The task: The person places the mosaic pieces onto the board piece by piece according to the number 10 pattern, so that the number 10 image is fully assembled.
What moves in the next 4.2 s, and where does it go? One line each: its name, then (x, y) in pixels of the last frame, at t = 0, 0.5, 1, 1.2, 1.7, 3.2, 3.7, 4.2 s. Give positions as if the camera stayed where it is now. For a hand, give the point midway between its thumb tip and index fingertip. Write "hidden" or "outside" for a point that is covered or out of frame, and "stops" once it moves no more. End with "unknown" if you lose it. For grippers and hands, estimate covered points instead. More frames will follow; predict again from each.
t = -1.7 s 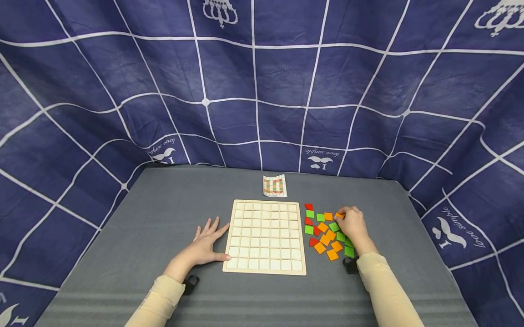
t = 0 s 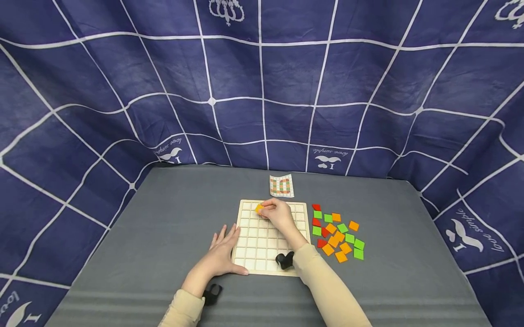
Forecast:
orange square tile: (260, 209) (246, 211) stops
orange square tile: (337, 217) (337, 217) (337, 217) (337, 217) (337, 217) (337, 216) (306, 206) (266, 206)
right hand: (257, 210) (244, 212) (244, 215) (244, 215) (292, 200) (334, 220) (301, 208) (263, 207)

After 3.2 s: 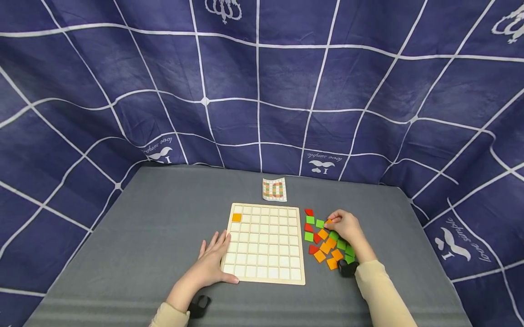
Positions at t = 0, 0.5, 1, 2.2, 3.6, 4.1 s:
orange square tile: (330, 222) (299, 211) (259, 210) (246, 218) stops
right hand: (326, 226) (294, 213) (256, 212) (243, 218) (316, 225) (317, 228)

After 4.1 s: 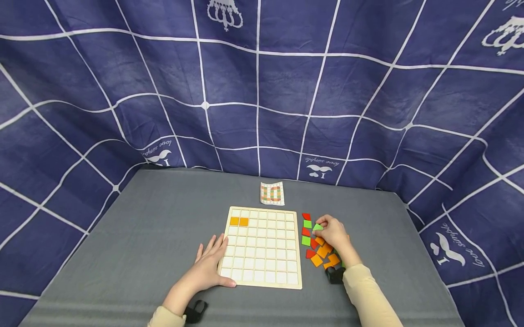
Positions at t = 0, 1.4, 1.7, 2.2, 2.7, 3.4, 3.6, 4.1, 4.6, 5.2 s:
green square tile: (318, 227) (253, 224) (245, 227) (242, 230) stops
right hand: (314, 231) (251, 226) (241, 229) (239, 232) (240, 232) (279, 218) (299, 219) (337, 228) (344, 239) (344, 243)

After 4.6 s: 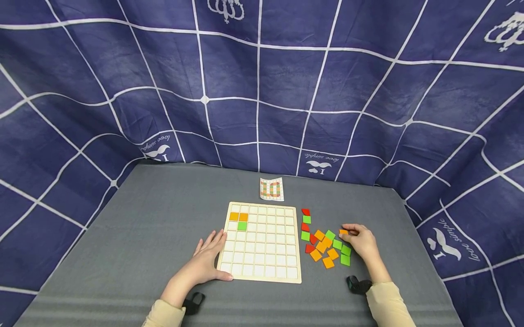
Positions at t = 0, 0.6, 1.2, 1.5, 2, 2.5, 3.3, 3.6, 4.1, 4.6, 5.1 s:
orange square tile: (344, 233) (346, 234) (325, 223) (298, 222) (256, 230) (243, 234) stops
right hand: (343, 234) (343, 238) (321, 223) (295, 223) (252, 232) (238, 236) (237, 239) (238, 237) (283, 221) (326, 228) (327, 236)

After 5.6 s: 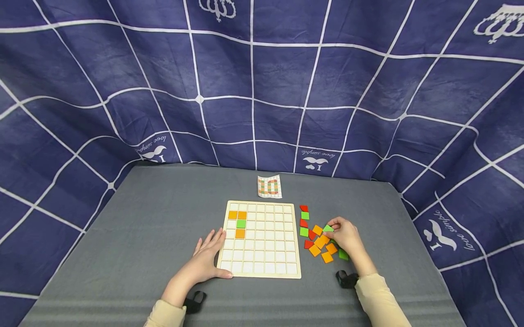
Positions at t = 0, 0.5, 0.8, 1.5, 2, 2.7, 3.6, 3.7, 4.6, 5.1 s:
green square tile: (328, 229) (328, 225) (316, 223) (262, 233) (238, 243) stops
right hand: (326, 233) (327, 227) (315, 225) (259, 234) (235, 245) (236, 246) (295, 224) (305, 225) (317, 237) (318, 235)

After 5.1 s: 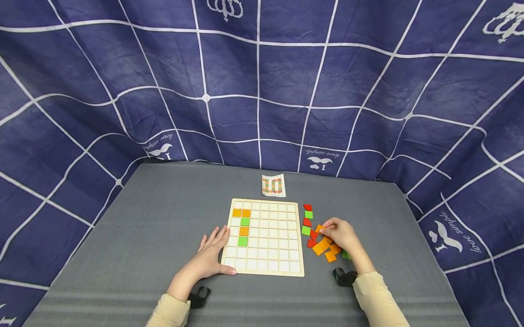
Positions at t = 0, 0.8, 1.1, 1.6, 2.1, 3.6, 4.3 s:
orange square tile: (320, 229) (284, 225) (265, 233) (244, 246) (242, 251) stops
right hand: (322, 234) (283, 227) (263, 235) (241, 249) (239, 253) (317, 228) (338, 244)

